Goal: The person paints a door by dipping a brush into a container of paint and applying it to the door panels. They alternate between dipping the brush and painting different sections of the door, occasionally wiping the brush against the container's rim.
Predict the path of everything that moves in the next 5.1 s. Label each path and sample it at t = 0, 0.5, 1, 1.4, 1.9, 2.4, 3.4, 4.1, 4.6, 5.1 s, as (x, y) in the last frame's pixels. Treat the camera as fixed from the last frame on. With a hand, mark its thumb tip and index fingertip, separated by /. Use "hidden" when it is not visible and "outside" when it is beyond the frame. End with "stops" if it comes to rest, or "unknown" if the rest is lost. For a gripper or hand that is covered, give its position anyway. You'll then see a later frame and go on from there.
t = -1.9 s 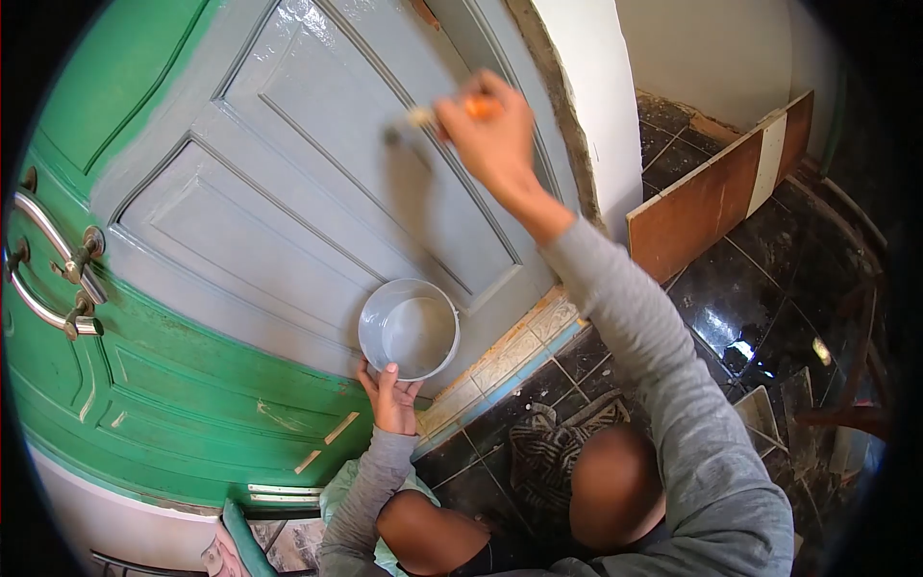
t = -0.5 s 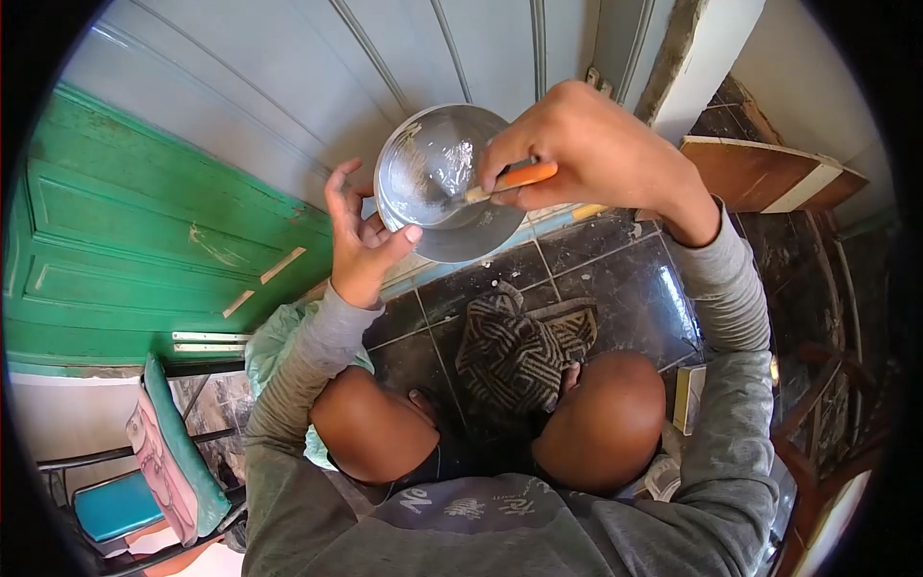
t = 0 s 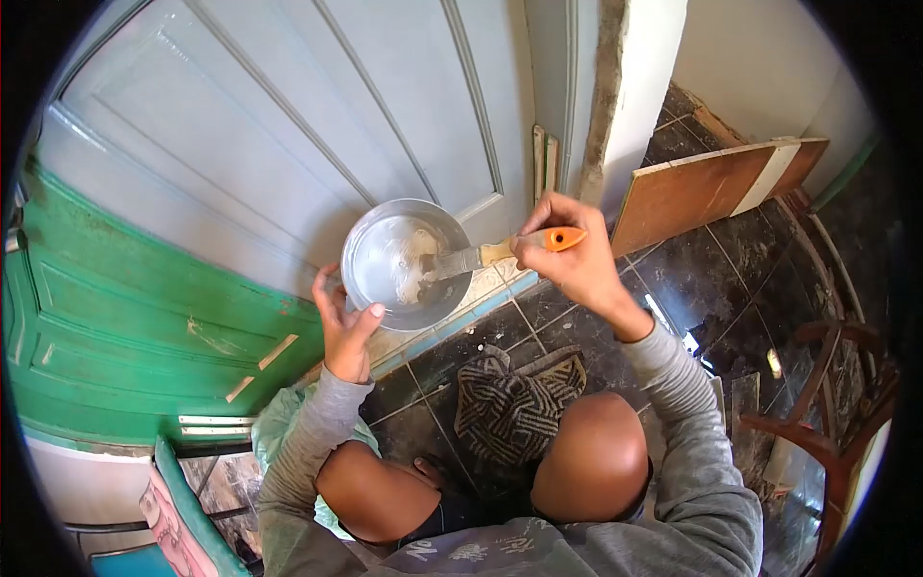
round plastic container of gray paint: (407, 264) (371, 253) (354, 261) (357, 260) (354, 263) (350, 264) (352, 260) (353, 260) (348, 266) (348, 269)
paintbrush with orange-tipped handle: (502, 251) (530, 223) (491, 217) (481, 227) (472, 194) (479, 186) (505, 153) (512, 202) (500, 238) (507, 221)
left hand: (380, 308)/(334, 265) (346, 290)/(319, 269) (333, 302)/(306, 277) (330, 296)/(312, 270) (325, 298)/(317, 274) (320, 299)/(317, 276) (324, 296)/(317, 271) (324, 295)/(319, 271) (319, 300)/(320, 276) (320, 301)/(320, 278)
right hand: (521, 244)/(532, 238) (549, 218)/(555, 223) (494, 216)/(503, 221) (480, 225)/(492, 231) (480, 203)/(491, 211) (486, 192)/(494, 201) (510, 154)/(519, 165) (518, 200)/(526, 208) (503, 236)/(510, 242) (509, 217)/(515, 224)

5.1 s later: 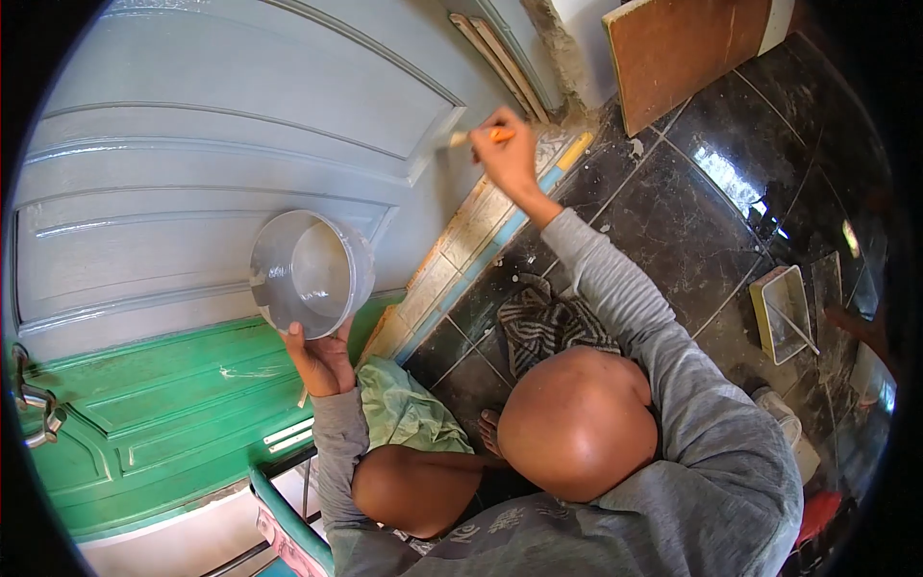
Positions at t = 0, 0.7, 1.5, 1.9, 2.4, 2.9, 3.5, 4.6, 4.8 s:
round plastic container of gray paint: (312, 274) (319, 266) (313, 256) (304, 267) (324, 273) (329, 273) (288, 264) (272, 288) (267, 291)
paintbrush with orange-tipped handle: (472, 137) (385, 49) hidden (103, 62) (286, 323) (275, 270) (203, 16) hidden (253, 123)
left hand: (290, 325)/(293, 293) (298, 318)/(296, 287) (298, 320)/(276, 288) (293, 329)/(272, 299) (313, 332)/(271, 292) (317, 332)/(276, 292) (282, 328)/(262, 306) (267, 350)/(256, 322) (266, 353)/(254, 325)
right hand: (472, 133)/(483, 137) (393, 43)/(412, 55) unknown

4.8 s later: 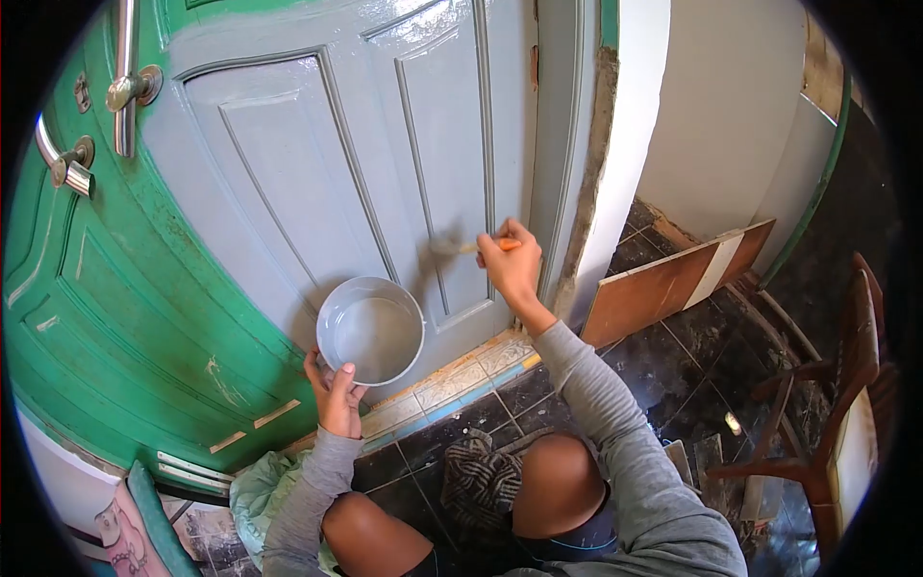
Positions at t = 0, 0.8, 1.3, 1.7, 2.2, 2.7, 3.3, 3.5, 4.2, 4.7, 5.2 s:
round plastic container of gray paint: (371, 330) (369, 329) (383, 329) (387, 331) (389, 329) (400, 335) (464, 349) (454, 345) (389, 331) (374, 336) (375, 340)
paintbrush with orange-tipped handle: (473, 247) (514, 34) (511, 73) (507, 157) (532, 126) (535, 135) (486, 360) (513, 316) (436, 110) (321, 54) (315, 142)
left hand: (348, 367)/(319, 346) (346, 363)/(319, 343) (359, 362)/(329, 341) (362, 364)/(332, 341) (364, 362)/(334, 342) (379, 367)/(344, 342) (440, 374)/(401, 334) (430, 371)/(388, 334) (365, 365)/(329, 341) (350, 369)/(318, 345) (350, 375)/(320, 348)
right hand: (487, 213)/(501, 226) (523, 39)/(531, 53) (526, 67)/(536, 81) (518, 134)/(529, 148) (543, 105)/(552, 120) (556, 135)/(563, 137) (507, 359)/(501, 351) (525, 311)/(529, 301) (463, 94)/(468, 104) (325, 43)/(345, 33) (322, 134)/(343, 114)

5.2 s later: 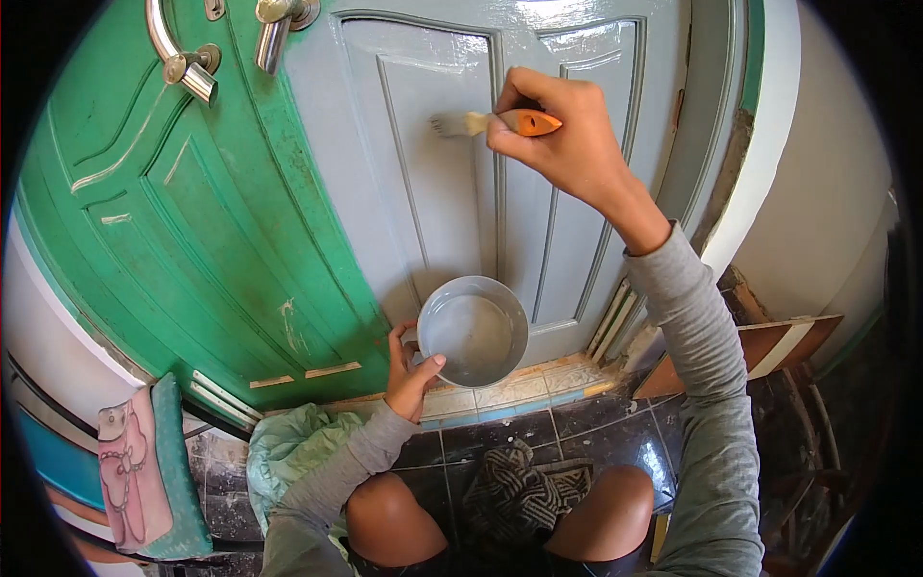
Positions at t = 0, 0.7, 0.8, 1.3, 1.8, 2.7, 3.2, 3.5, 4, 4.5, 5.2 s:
round plastic container of gray paint: (473, 330) (469, 330) (469, 330) (500, 355) (534, 368) (458, 346) (418, 339) (404, 353) stops
paintbrush with orange-tipped handle: (495, 124) (481, 126) (508, 109) (570, 339) (570, 378) (558, 321) (525, 219) (400, 135) (395, 223) (412, 146) (401, 89)
left hand: (441, 357)/(412, 322) (436, 358)/(408, 323) (436, 357)/(408, 321) (470, 374)/(441, 335) (509, 383)/(481, 333) (429, 370)/(392, 330) (384, 363)/(358, 334) (369, 376)/(348, 344) stops
right hand: (504, 119)/(530, 106) (493, 144)/(510, 141) (506, 146)/(516, 142) (582, 340)/(588, 329) (587, 384)/(594, 374) (572, 316)/(585, 314) (543, 213)/(556, 219) (406, 150)/(433, 147) (393, 213)/(417, 201) (405, 166)/(438, 160) (400, 101)/(420, 96)

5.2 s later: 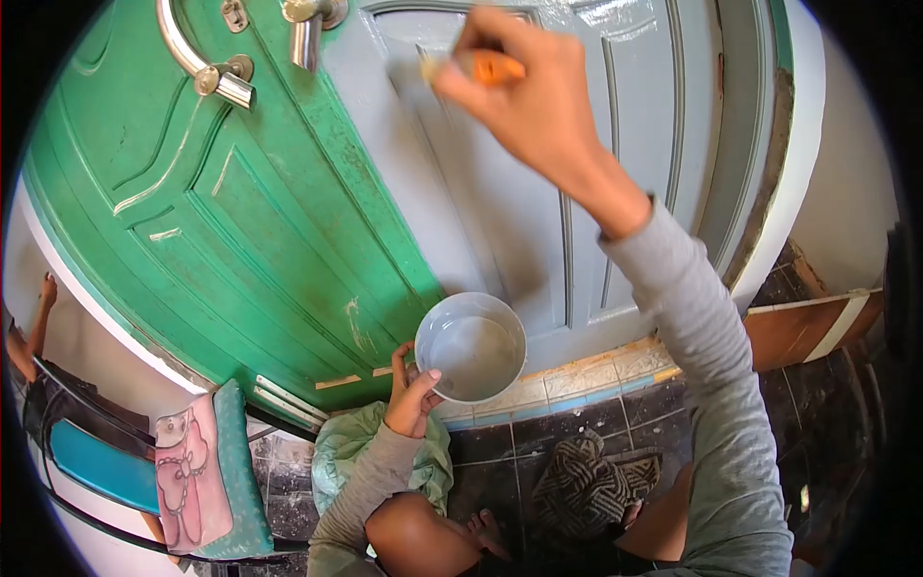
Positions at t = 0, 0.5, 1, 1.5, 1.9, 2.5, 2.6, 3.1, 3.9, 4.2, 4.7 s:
round plastic container of gray paint: (470, 348) (446, 352) (446, 371) (372, 390) (375, 378) (421, 346) (439, 351) (540, 383) (528, 372) (530, 370) (507, 352)
paintbrush with orange-tipped handle: (453, 69) (480, 203) (495, 221) (514, 329) (538, 373) (574, 352) (598, 339) (630, 377) (601, 377) (615, 367) (623, 342)
left hand: (434, 373)/(415, 344) (412, 377)/(400, 345) (407, 389)/(399, 351) (329, 413)/(335, 387) (337, 401)/(344, 376) (392, 372)/(377, 339) (413, 379)/(402, 346) (523, 398)/(488, 356) (516, 388)/(479, 350) (517, 386)/(479, 348) (490, 373)/(454, 348)
right hand: (454, 81)/(473, 74) (483, 208)/(502, 196) (493, 239)/(508, 230) (518, 341)/(528, 340) (533, 378)/(543, 377) (580, 357)/(583, 361) (606, 341)/(607, 344) (635, 382)/(632, 368) (604, 386)/(608, 375) (620, 372)/(627, 366) (629, 334)/(633, 331)

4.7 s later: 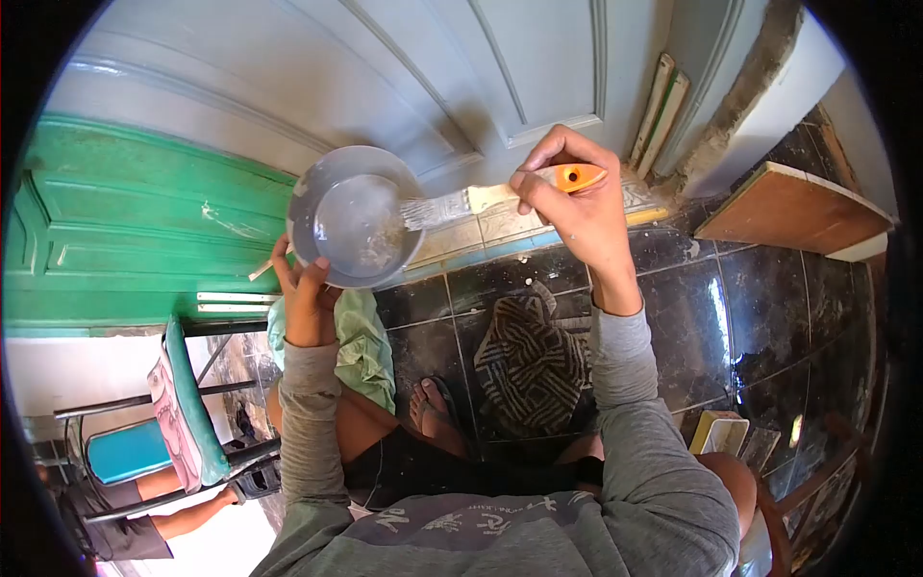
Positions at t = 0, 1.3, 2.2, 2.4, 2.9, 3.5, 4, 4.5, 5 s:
round plastic container of gray paint: (356, 216) hidden (391, 231) (420, 251) (423, 261) (367, 233) (352, 227) (350, 226) (341, 228)
paintbrush with orange-tipped handle: (499, 195) (530, 215) (562, 209) (486, 245) (451, 274) (513, 213) (622, 190) (626, 180) (601, 173)
right hand: (511, 181)/(524, 173) (537, 222)/(544, 221) (575, 215)/(582, 204) (509, 255)/(497, 242) (476, 273)/(461, 263) (531, 203)/(541, 200) (624, 199)/(627, 204) (610, 188)/(617, 191) (584, 194)/(592, 191)

